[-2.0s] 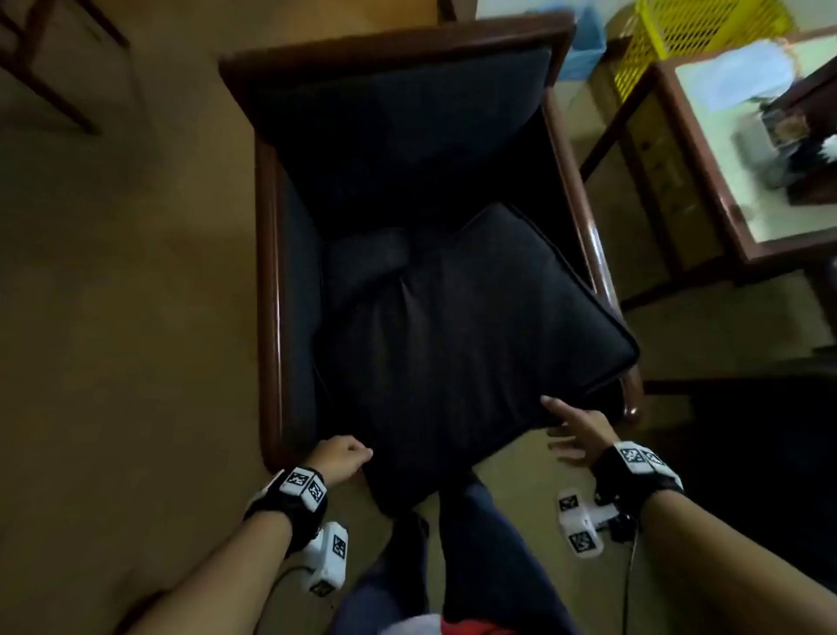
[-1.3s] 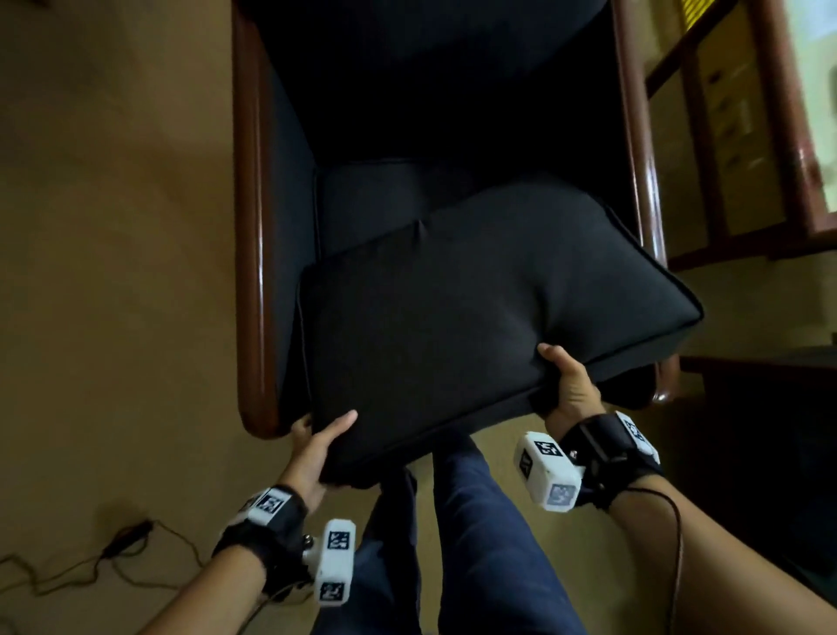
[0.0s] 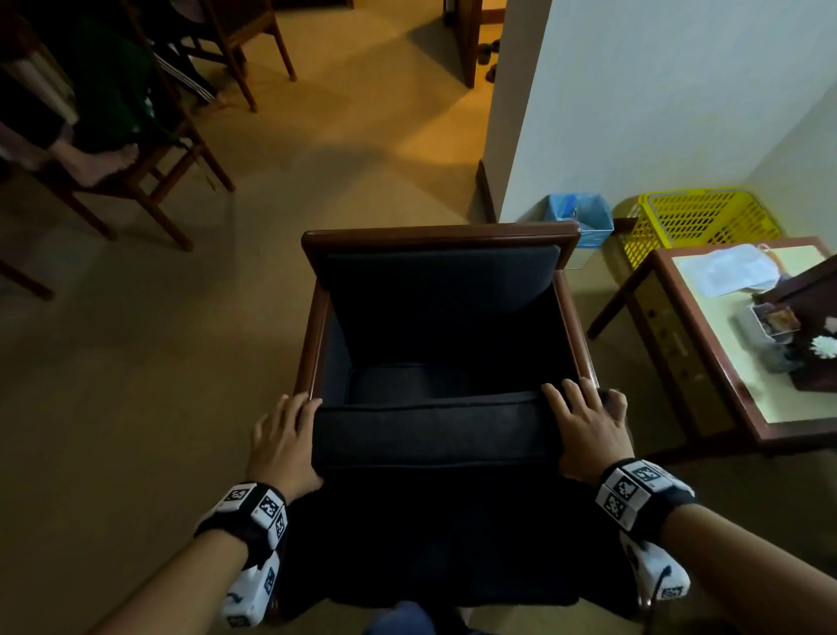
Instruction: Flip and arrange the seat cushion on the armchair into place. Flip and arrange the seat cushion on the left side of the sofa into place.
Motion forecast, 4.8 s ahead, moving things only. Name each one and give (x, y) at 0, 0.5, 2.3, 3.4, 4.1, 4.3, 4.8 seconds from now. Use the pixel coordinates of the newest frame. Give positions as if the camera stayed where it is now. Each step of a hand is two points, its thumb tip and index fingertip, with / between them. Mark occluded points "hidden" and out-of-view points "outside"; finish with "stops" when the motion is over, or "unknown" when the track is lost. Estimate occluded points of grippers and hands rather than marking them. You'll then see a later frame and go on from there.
dark gray cushion: (442, 471) (436, 381) (584, 296) hidden hidden hidden hidden
left hand: (324, 483)/(317, 403) (318, 373)/(324, 339) unknown
right hand: (570, 490)/(552, 406) (574, 404)/(559, 355) unknown

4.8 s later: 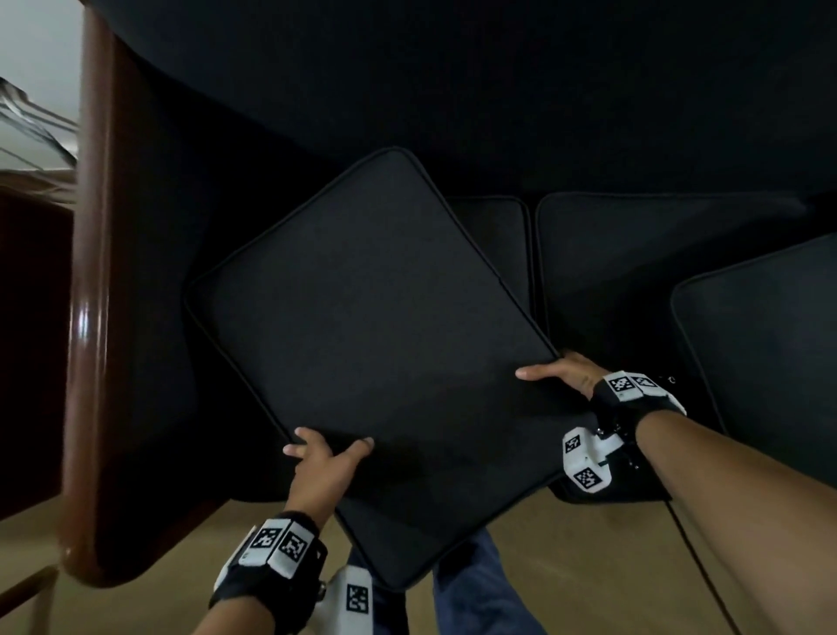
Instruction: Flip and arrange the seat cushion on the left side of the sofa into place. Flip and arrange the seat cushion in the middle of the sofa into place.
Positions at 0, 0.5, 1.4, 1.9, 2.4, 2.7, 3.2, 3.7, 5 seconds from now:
dark gray cushion: (390, 360) (401, 383) (442, 347) (371, 457) (378, 376) (405, 372) (382, 196) (355, 120) (496, 103)
left hand: (372, 434)/(301, 429) (305, 428)/(321, 436) (438, 411)/(347, 349) (411, 518)/(456, 379) (277, 440)/(278, 261) (119, 416)/(161, 262) outside (61, 120)/(46, 18) unknown
right hand: (514, 380)/(521, 365) (519, 435)/(524, 400) (561, 390)/(561, 380) (644, 591)/(607, 342) (605, 544)/(604, 321) (660, 515)/(690, 347) (684, 229)/(708, 84) (573, 97)/outside unknown

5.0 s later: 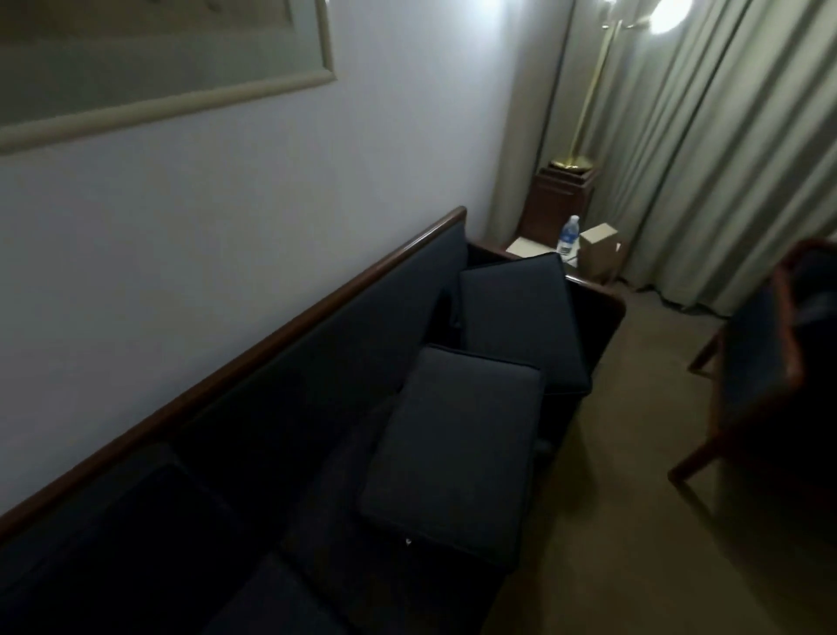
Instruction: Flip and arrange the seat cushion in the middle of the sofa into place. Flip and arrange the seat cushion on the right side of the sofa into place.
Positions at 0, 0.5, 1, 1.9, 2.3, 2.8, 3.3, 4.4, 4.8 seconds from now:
dark gray cushion: (455, 452) (455, 452) (455, 452) (458, 425) (437, 392) (416, 398) (371, 384) (376, 325) (376, 325)

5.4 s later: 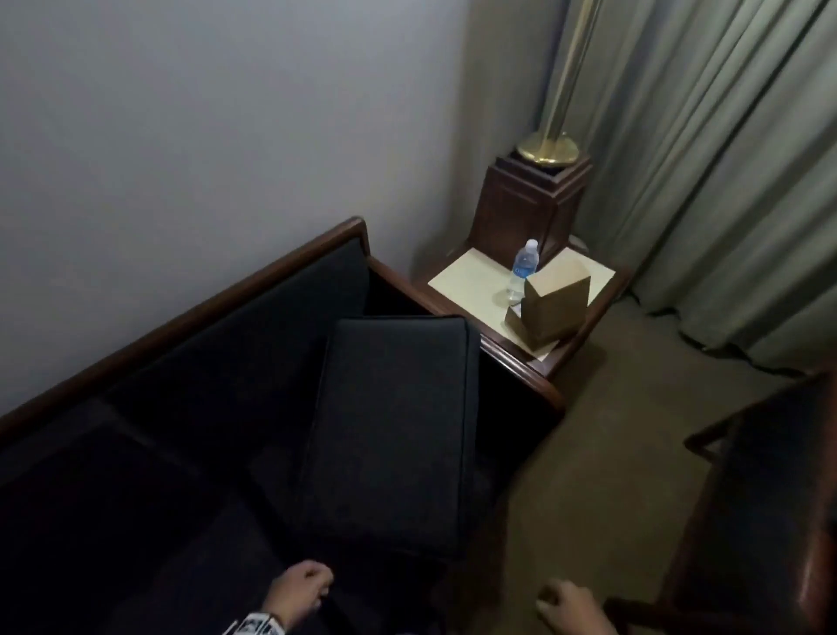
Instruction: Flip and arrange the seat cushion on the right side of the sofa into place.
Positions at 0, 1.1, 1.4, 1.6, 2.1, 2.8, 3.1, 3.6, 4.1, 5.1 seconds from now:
dark gray cushion: (392, 429) (399, 396) (370, 400) (356, 397) (345, 370) (341, 382) (319, 357) (294, 329) (303, 328) (307, 325)

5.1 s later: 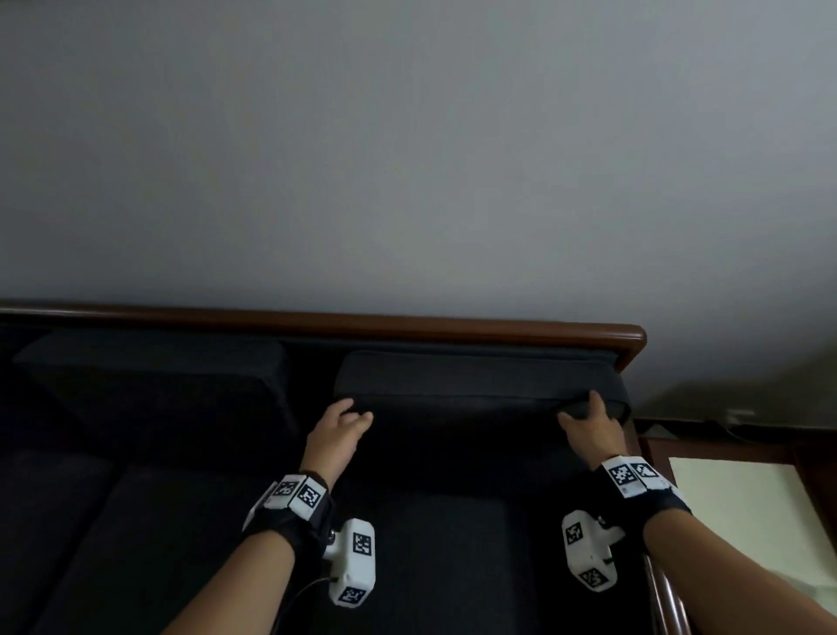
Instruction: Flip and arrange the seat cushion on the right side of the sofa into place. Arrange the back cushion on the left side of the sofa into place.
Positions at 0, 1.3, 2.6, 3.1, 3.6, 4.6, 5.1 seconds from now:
dark gray cushion: (163, 399) (187, 391) (210, 389) (192, 391) (175, 386) stops
dark gray cushion: (477, 412) (407, 410) stops
left hand: (370, 414)/(355, 401) (60, 343)/(47, 357) (77, 354)/(62, 358) (64, 351)/(51, 364) unknown
right hand: (562, 412)/(594, 392) (247, 355)/(295, 361) (275, 380)/(321, 386) (254, 371)/(309, 368) unknown

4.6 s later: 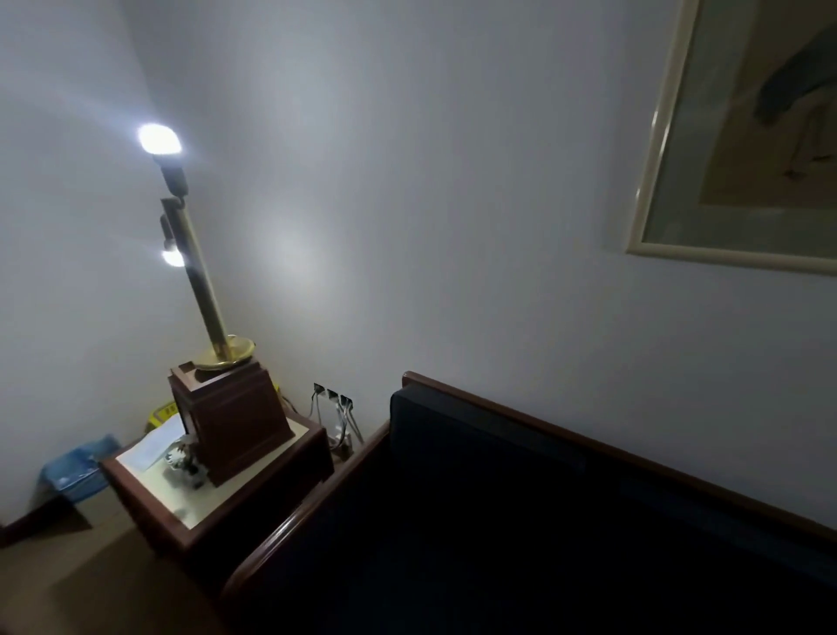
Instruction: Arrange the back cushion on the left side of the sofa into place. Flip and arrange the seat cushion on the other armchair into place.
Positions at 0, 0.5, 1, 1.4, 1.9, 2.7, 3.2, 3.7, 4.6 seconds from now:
dark gray cushion: (484, 478) (484, 478) (484, 478) (482, 456) (469, 454) (473, 440) (469, 434) (456, 425) hidden

